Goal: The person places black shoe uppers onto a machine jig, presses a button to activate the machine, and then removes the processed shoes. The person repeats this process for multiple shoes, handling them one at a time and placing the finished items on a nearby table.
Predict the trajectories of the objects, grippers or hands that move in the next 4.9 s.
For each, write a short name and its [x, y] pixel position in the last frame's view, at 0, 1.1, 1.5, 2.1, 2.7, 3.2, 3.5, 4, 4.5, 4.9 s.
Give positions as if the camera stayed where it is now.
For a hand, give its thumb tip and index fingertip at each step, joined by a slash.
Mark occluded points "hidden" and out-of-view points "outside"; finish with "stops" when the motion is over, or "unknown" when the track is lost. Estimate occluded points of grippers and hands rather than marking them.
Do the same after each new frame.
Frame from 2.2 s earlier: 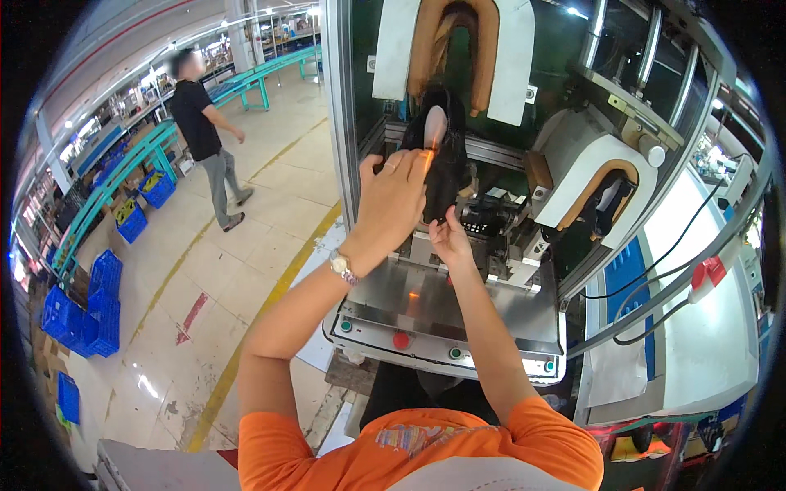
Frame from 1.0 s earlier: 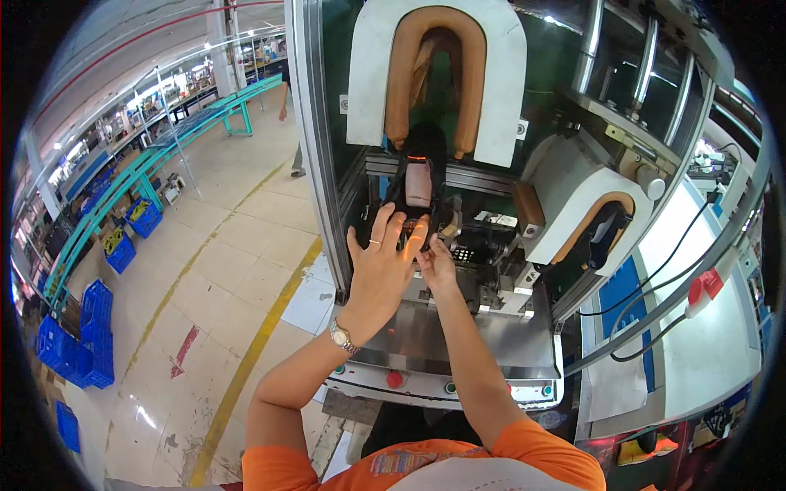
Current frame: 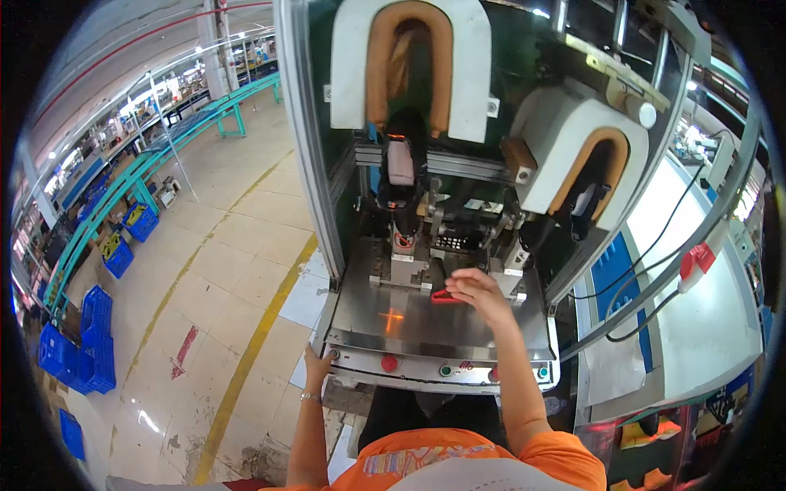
black shoe upper: [585, 203] [582, 231] [590, 339] [570, 414] [665, 451] [667, 441] stops
left hand: [328, 351]/[307, 338] [445, 330]/[444, 310] [553, 397]/[556, 345] [559, 398]/[564, 405] [497, 385]/[498, 385] [424, 399]/[427, 392] [418, 397]/[417, 391] [423, 385]/[423, 387] [433, 367]/[438, 378] [429, 368]/[434, 379]
right hand: [459, 280]/[455, 272] [619, 263]/[622, 250] [612, 368]/[623, 354] [563, 449]/[573, 433] [663, 450]/[662, 457] [649, 413]/[642, 410] [635, 422]/[633, 419] [614, 482]/[617, 480] [531, 440]/[531, 437] outside

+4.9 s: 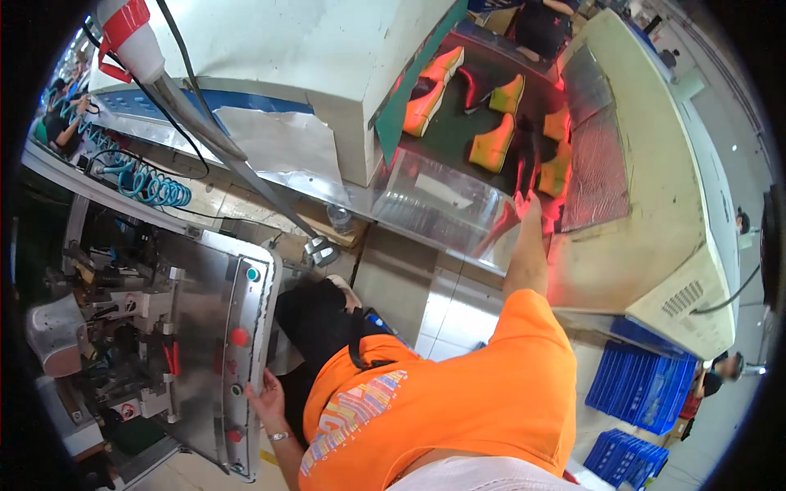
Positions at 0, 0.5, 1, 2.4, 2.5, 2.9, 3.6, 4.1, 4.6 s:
black shoe upper: [527, 160] [550, 198] [546, 108] [534, 172] [542, 178] [428, 233] [178, 349] [208, 363] [208, 363]
left hand: [246, 380]/[260, 371] [243, 386]/[258, 378] [243, 384]/[257, 375] [244, 381]/[257, 371] [244, 379]/[257, 369] [297, 345]/[311, 325] [189, 381]/[179, 373] [219, 413]/[208, 409] [231, 428]/[221, 423]
right hand: [531, 187]/[530, 189] [585, 152]/[583, 154] [537, 123]/[538, 122] [548, 151]/[548, 147] [552, 162]/[553, 154] [457, 246]/[452, 216] [194, 335]/[179, 316] [227, 321]/[223, 308] [482, 205]/[486, 200]

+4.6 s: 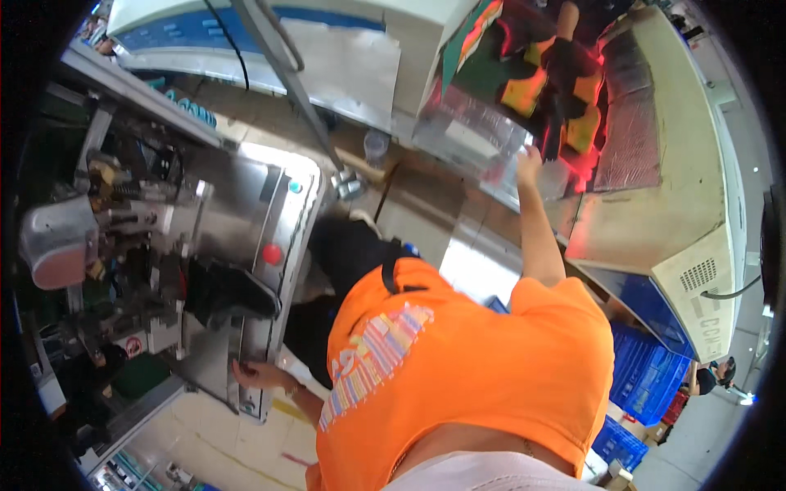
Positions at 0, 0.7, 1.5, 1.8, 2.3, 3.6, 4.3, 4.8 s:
black shoe upper: hidden hidden hidden hidden hidden [177, 400] [513, 72] [462, 77]
black shoe upper: hidden [550, 123] [546, 134] [553, 131] [547, 100] [238, 216] stops
right hand: [522, 153]/[526, 149] [558, 136]/[559, 138] [540, 149]/[544, 150] [568, 139]/[576, 137] [573, 116]/[572, 99] [266, 421]/[171, 353] [528, 68]/[531, 72] [364, 162]/[360, 155]

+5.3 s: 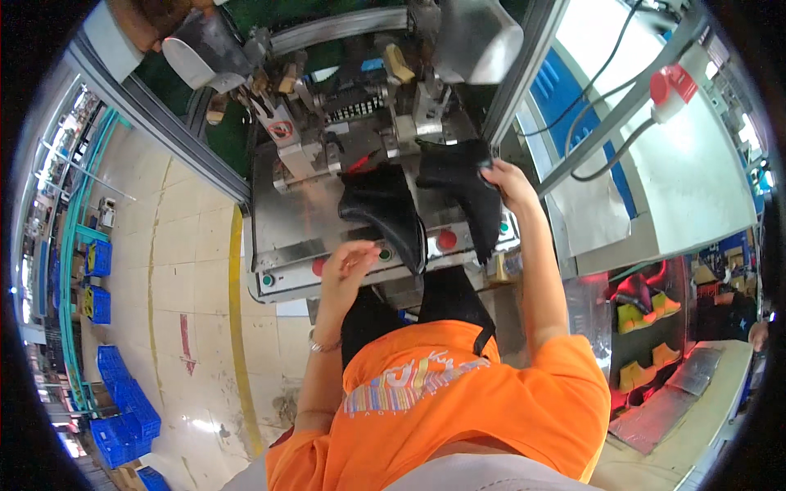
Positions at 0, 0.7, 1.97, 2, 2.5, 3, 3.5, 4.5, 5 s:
black shoe upper: [386, 211] [386, 211] [386, 211] [386, 211] [386, 211] [386, 211] [386, 211] [267, 142] [233, 71]
black shoe upper: [464, 184] [487, 25] [463, 30] [465, 27] [469, 34] [456, 13] stops
left hand: [370, 256]/[371, 246] outside [492, 167]/[498, 105] [491, 167]/[497, 106] [483, 171]/[495, 118] [436, 190]/[435, 143] [338, 248]/[330, 233] [200, 157]/[213, 140] [187, 72]/[194, 70]
right hand: [483, 169]/[480, 162] [525, 8]/outside [461, 110]/[445, 103] [462, 108]/[445, 102] [456, 103]/[442, 96] [483, 146]/[486, 137] [508, 228]/[528, 205] [263, 96]/[245, 81] [236, 26]/[237, 22]

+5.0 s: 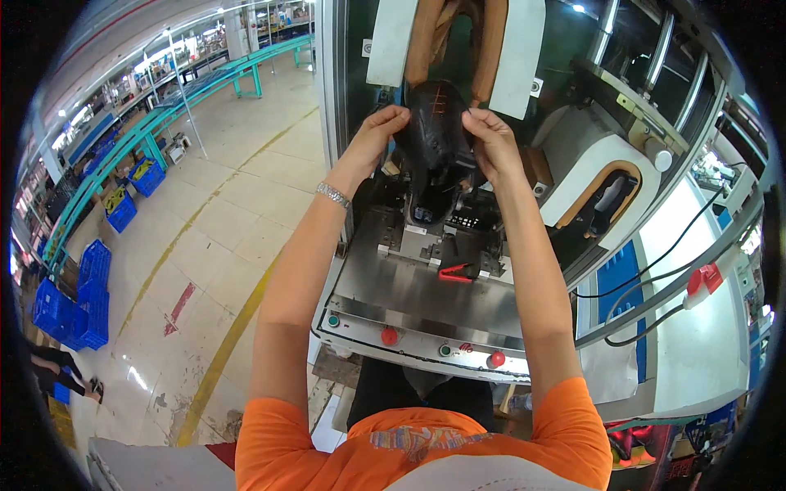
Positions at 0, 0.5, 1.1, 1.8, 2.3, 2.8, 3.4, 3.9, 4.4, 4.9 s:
black shoe upper: [435, 145] [441, 139] [434, 159] [436, 135] [435, 130] [434, 130] [435, 128] [437, 126] [437, 140] [437, 140]
left hand: [406, 118]/[412, 121] [408, 101]/[417, 99] [402, 161]/[386, 145] [419, 197]/[436, 164] [416, 202]/[436, 173] [427, 202]/[441, 167] [422, 203]/[442, 165] [421, 201]/[436, 170] [328, 320]/[313, 311] [322, 315]/[305, 309]
right hand: [466, 117]/[466, 113] [475, 99]/[480, 90] [456, 209]/[445, 206] [444, 189]/[439, 189] [437, 195]/[434, 203] [435, 194]/[432, 201] [434, 195]/[431, 202] [431, 199]/[427, 203] [538, 308]/[530, 318] [530, 319]/[526, 330]

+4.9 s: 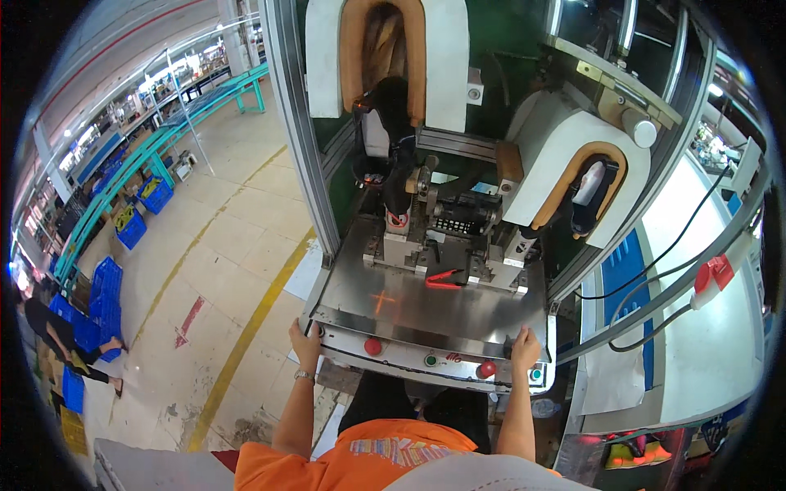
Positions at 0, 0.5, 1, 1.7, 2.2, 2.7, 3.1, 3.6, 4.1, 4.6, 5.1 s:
black shoe upper: [591, 194] [591, 194] [591, 194] [591, 194] [591, 194] [591, 194] [591, 194] [591, 194] [591, 194] [591, 194] [587, 243]
black shoe upper: hidden hidden hidden outside outside outside outside [635, 475] [523, 331] [488, 325] [488, 325]
left hand: [314, 325]/[298, 319] [305, 326]/[301, 319] [312, 327]/[305, 316] [460, 362]/[468, 348] [456, 355]/[463, 343] [451, 354]/[457, 341] [457, 358]/[466, 344] [473, 355]/[478, 345] [465, 357]/[463, 340] [450, 356]/[439, 322] [532, 362]/[541, 316]
right hand: [527, 326]/[524, 337] [530, 326]/[528, 334] [522, 328]/[521, 336] [518, 326]/[516, 338] [542, 388]/[543, 389] outside outside outside [505, 373]/[499, 366] [626, 272]/[638, 266] [621, 308]/[626, 311]

